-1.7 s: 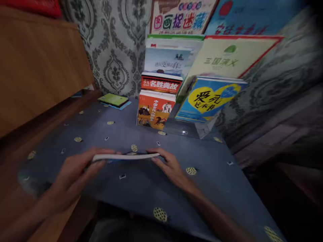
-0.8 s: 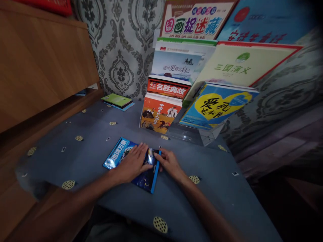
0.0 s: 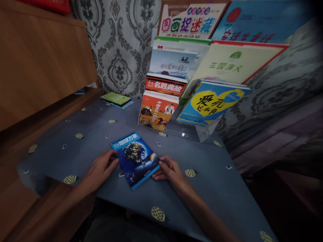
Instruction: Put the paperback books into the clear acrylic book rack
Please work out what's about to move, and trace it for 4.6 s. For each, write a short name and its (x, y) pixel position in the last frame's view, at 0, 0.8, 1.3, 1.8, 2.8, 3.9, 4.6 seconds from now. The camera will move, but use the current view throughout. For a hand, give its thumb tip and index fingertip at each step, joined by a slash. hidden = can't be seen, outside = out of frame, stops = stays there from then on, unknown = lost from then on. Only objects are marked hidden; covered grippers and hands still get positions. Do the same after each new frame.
blue paperback with Earth cover: (135, 159) (134, 161) (133, 161) (131, 161) (132, 161) (152, 151) (151, 151)
left hand: (119, 158)/(120, 156) (123, 159)/(124, 152) (124, 158)/(125, 148) (128, 154)/(128, 143) (127, 145)/(128, 144) (146, 131)/(153, 134) (146, 129)/(153, 133)
right hand: (155, 160)/(158, 163) (110, 146)/(114, 138) (136, 144)/(137, 135) (136, 160)/(143, 143) (133, 171)/(139, 149) (169, 141)/(160, 139) (169, 141)/(159, 140)

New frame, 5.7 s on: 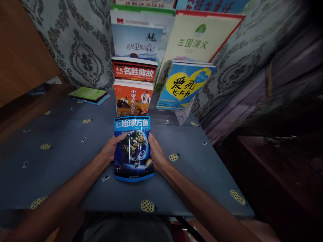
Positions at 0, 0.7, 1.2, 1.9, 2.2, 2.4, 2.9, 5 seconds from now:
blue paperback with Earth cover: (133, 147) (133, 147) (134, 143) (139, 135) (141, 134) (168, 126) (233, 116) (206, 72)
left hand: (129, 133)/(133, 130) (129, 138)/(133, 129) (130, 137)/(132, 126) (141, 143)/(135, 132) (140, 142)/(134, 133) (148, 109)/(149, 118) (189, 72)/(193, 61) (186, 70)/(191, 65)
right hand: (147, 133)/(139, 131) (148, 132)/(140, 131) (150, 131)/(140, 127) (159, 140)/(151, 137) (162, 144)/(151, 140) (182, 139)/(170, 136) (230, 133)/(222, 128) (208, 88)/(202, 85)

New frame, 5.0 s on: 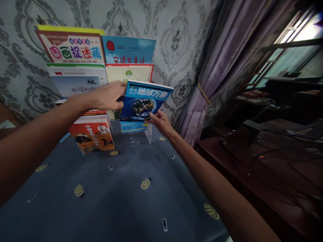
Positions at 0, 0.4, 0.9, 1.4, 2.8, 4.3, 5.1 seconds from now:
blue paperback with Earth cover: (143, 102) (145, 103) (143, 115) (140, 126) (136, 127) (138, 128) (140, 131)
left hand: (126, 103)/(131, 99) (128, 102)/(128, 101) (126, 115)/(126, 116) (124, 127)/(125, 126) (131, 144)/(132, 141) (126, 148)/(129, 144) (52, 142)/(52, 141)
right hand: (149, 113)/(147, 111) (150, 113)/(148, 110) (150, 123)/(148, 119) (146, 130)/(145, 126) (134, 140)/(136, 140) (136, 139)/(133, 139) (120, 167)/(118, 170)

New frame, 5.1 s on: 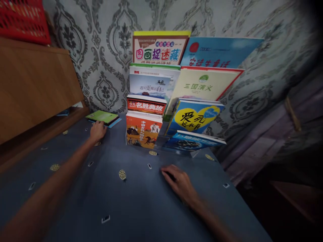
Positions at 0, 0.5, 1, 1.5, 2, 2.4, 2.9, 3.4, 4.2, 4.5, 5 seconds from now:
green paperback with girl on cover: (102, 116) (103, 115) (104, 116) (103, 117) (97, 152) (105, 173) stops
left hand: (106, 126)/(105, 125) (109, 123)/(108, 122) (110, 126)/(109, 122) (109, 131)/(107, 126) (113, 166)/(115, 171) (129, 180)/(134, 173) (97, 162)/(101, 153) (97, 161)/(100, 153) (116, 194)/(118, 171) (116, 192)/(118, 173) (113, 188)/(117, 178)
right hand: (163, 171)/(158, 172) (162, 171)/(156, 170) (162, 172)/(157, 173) (161, 172)/(157, 173) (160, 173)/(156, 175) (146, 174)/(142, 176) (101, 178)/(101, 163) (120, 168)/(124, 154) (121, 167)/(125, 155) (121, 168)/(123, 155) (122, 167)/(120, 159)

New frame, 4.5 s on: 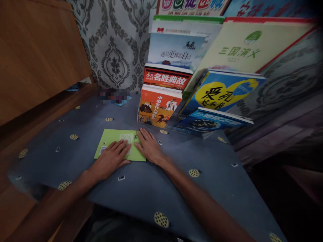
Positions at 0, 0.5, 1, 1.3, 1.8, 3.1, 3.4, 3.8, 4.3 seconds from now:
green paperback with girl on cover: (121, 145) (121, 144) (120, 139) (120, 139) (127, 143) (122, 152) stops
left hand: (130, 161)/(131, 146) (128, 158)/(130, 151) (128, 148)/(123, 149) (127, 147)/(124, 149) (121, 144)/(120, 150) (110, 138)/(109, 133) (111, 141)/(114, 136) (113, 143)/(114, 134) (111, 143)/(112, 131)
right hand: (134, 142)/(135, 132) (135, 141)/(132, 135) (141, 136)/(132, 141) (133, 149)/(131, 143) (132, 152)/(133, 148) (134, 148)/(136, 152) (131, 148)/(137, 153) (131, 143)/(129, 145) (125, 139)/(124, 132)

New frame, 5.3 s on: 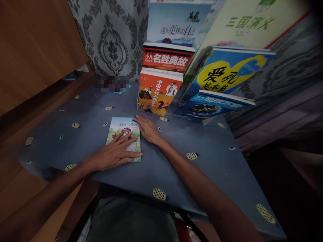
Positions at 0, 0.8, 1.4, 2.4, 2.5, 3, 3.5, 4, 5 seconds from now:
left hand: (132, 159)/(142, 155) (108, 129)/(121, 127) (110, 131)/(123, 129) (113, 132)/(123, 131) (117, 134)/(125, 132) (121, 128)/(120, 121) (116, 125)/(114, 116) (108, 122)/(105, 116) (115, 118)/(113, 120)
right hand: (139, 126)/(132, 119) (116, 158)/(114, 144) (122, 186)/(122, 160) (130, 128)/(132, 119) (130, 128)/(132, 119) (131, 130)/(133, 120) (128, 144)/(131, 130) stops

